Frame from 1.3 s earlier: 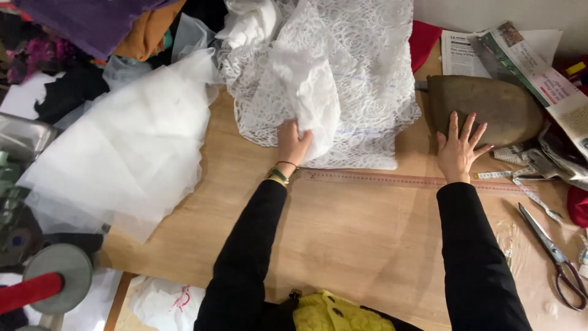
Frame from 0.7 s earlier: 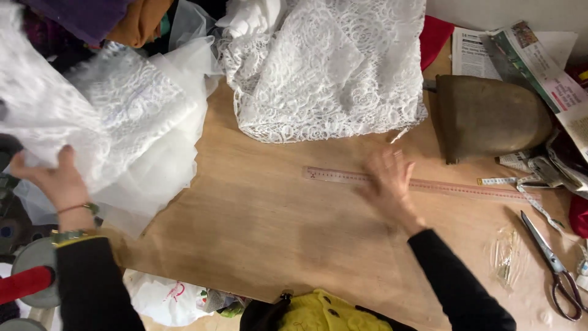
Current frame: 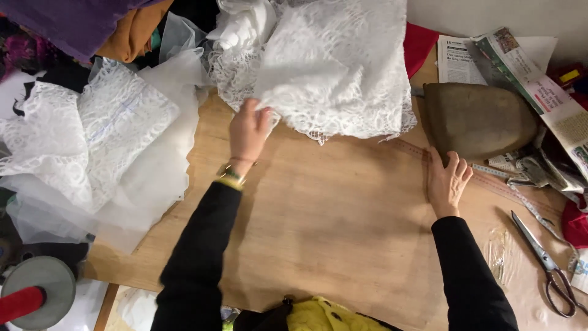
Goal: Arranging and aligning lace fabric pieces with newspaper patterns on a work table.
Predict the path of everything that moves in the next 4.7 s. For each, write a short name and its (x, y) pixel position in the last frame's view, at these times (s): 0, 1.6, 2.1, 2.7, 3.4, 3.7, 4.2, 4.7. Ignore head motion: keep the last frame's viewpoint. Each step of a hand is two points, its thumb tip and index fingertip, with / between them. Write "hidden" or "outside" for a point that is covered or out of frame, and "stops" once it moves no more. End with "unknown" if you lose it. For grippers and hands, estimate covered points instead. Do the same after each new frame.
large white lace fabric: (331, 74) outside hidden outside (505, 315) (457, 290) (444, 298) (451, 305)
clear ruler with red markings: (464, 172) (492, 262) stops
right hand: (433, 160)/(431, 147) (284, 309)/(250, 321) (579, 327)/outside outside (538, 308)/(561, 301) (527, 293)/(529, 298) (534, 286)/(532, 292) (543, 277)/(541, 285)

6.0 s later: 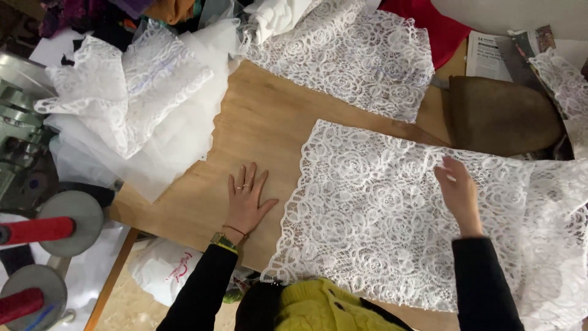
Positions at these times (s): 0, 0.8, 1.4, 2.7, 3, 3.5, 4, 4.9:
long lace piece with blue marks: (129, 92) (129, 92) (129, 92) (146, 72) (303, 117) (351, 170) (345, 166) (346, 191)
flat lace piece with blue marks: (349, 55) (380, 100) (403, 156) (344, 174) stops
left hand: (277, 199)/(268, 172) (278, 172)/(263, 151) (321, 119)/(310, 129) (163, 95)/(168, 85) (320, 173)/(326, 149) (298, 170)/(269, 156) (216, 164)/(208, 154) (243, 194)/(245, 193)
right hand: (435, 166)/(443, 158) (479, 181)/(484, 184) (490, 242)/(484, 243) (453, 224)/(473, 212) (437, 213)/(425, 196) (426, 208)/(414, 206) (491, 211)/(510, 201) (430, 241)/(434, 233)

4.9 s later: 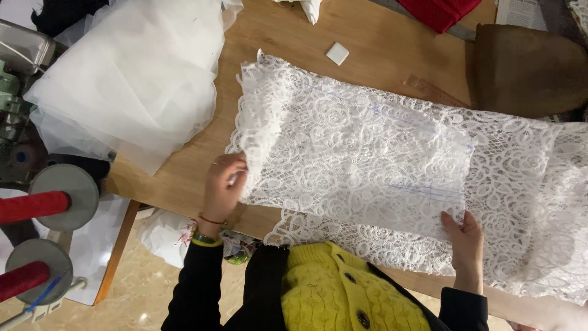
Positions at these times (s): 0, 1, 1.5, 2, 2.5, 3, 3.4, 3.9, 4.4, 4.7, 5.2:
large white lace fabric: (478, 198) (478, 198) (478, 198) (478, 198) (478, 198) (501, 204) (465, 214) (447, 181) stops
long lace piece with blue marks: (354, 161) (341, 157) (326, 185) (388, 9) (376, 26) stops
flat lace piece with blue marks: (253, 106) (283, 92) (280, 105) (305, 20) outside stops
left hand: (246, 171)/(247, 169) (253, 177)/(230, 129) (237, 108)/(239, 92) outside (318, 99)/(304, 62) (342, 206)/(349, 174) (453, 240)/(415, 184) (459, 235)/(470, 207) (464, 228)/(468, 201) (501, 233)/(478, 199) (457, 217)/(436, 188)
right hand: (443, 215)/(447, 206) (440, 201)/(476, 197) (479, 212)/(478, 215) outside (521, 174)/(566, 165) (538, 235)/(531, 244) (505, 310)/(454, 272) outside outside outside outside

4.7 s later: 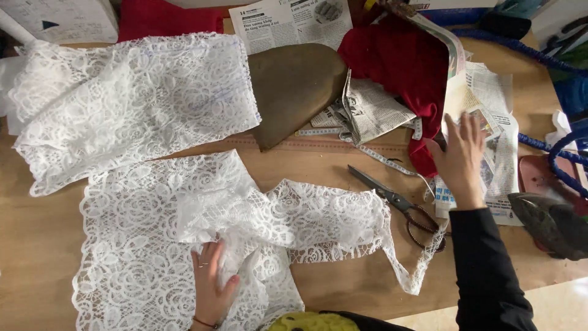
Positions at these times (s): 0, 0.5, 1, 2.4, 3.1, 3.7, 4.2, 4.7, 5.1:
large white lace fabric: (198, 234) (198, 234) (198, 234) (198, 234) (198, 234) (198, 234) (211, 253) (168, 263) (171, 255)
shaped lace piece with blue lines: hidden hidden (381, 24) hidden (245, 161) (105, 101) (120, 115) stops
crumpled red cloth: (400, 69) (391, 52) (419, 84) (433, 119) stops
left hand: (237, 272)/(226, 240) (237, 259)/(220, 235) (251, 259)/(236, 236) (228, 265)/(191, 256) (95, 238)/(103, 229) outside (157, 276)/(152, 246) (52, 283)/(52, 255) (145, 293)/(127, 266)
right hand: (429, 138)/(449, 114) (414, 58)/(403, 46) (422, 104)/(424, 90) unknown

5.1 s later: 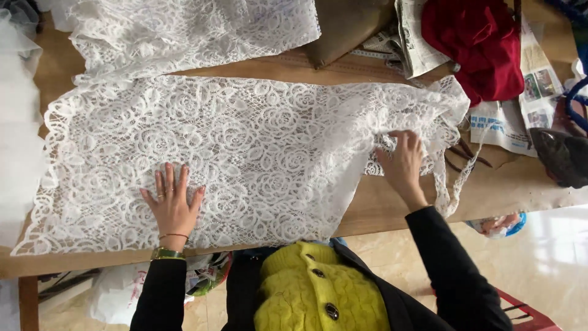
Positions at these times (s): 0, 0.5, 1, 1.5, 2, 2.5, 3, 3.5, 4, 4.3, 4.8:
large white lace fabric: (221, 156) (239, 158) (237, 155) (243, 151) (242, 154) (243, 154) (240, 156) (253, 162) (257, 155) (269, 155) (270, 153)
left hand: (198, 187)/(180, 163) (219, 190)/(197, 170) (203, 188)/(180, 168) (270, 195)/(246, 165) (329, 196)/(328, 165) (337, 215)/(343, 176) (342, 228)/(352, 195) (85, 249)/(53, 262) (80, 229)/(82, 236) (99, 234)/(101, 238) (100, 197)/(90, 194)
right hand: (382, 146)/(397, 128) (531, 151)/(533, 133) (407, 196)/(414, 179) (396, 179)/(397, 172) (381, 165)/(377, 158) (442, 210)/(453, 214) (369, 178)/(383, 165) (374, 178)/(388, 160) (392, 134)/(391, 117) (434, 129)/(435, 116) (399, 133)/(404, 125)

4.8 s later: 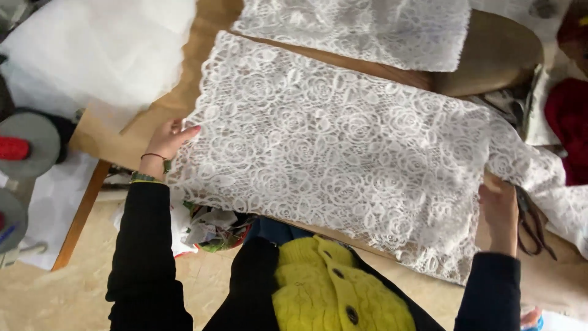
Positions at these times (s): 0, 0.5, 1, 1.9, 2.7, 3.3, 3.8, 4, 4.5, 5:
large white lace fabric: (349, 152) (340, 155) (354, 147) (348, 140) stops
newspaper pattern with colour photos: outside outside outside outside outside outside (441, 222) (360, 185) (317, 173) (310, 174)
left hand: (200, 127)/(186, 121) (219, 88)/(210, 89) (216, 87)/(208, 84) (284, 136)/(272, 110) (323, 140)/(312, 115) (330, 137)/(320, 112) (304, 150)/(320, 142) (272, 159)/(272, 161) (280, 169)/(278, 182) (292, 181)/(285, 167)
right hand: (479, 185)/(486, 179) (479, 145)/(489, 149) (481, 148)/(508, 138) (530, 172)/(533, 170) outside outside (468, 253)/(458, 231) (424, 197)/(413, 175) (284, 197)/(290, 174) (291, 186)/(287, 180)

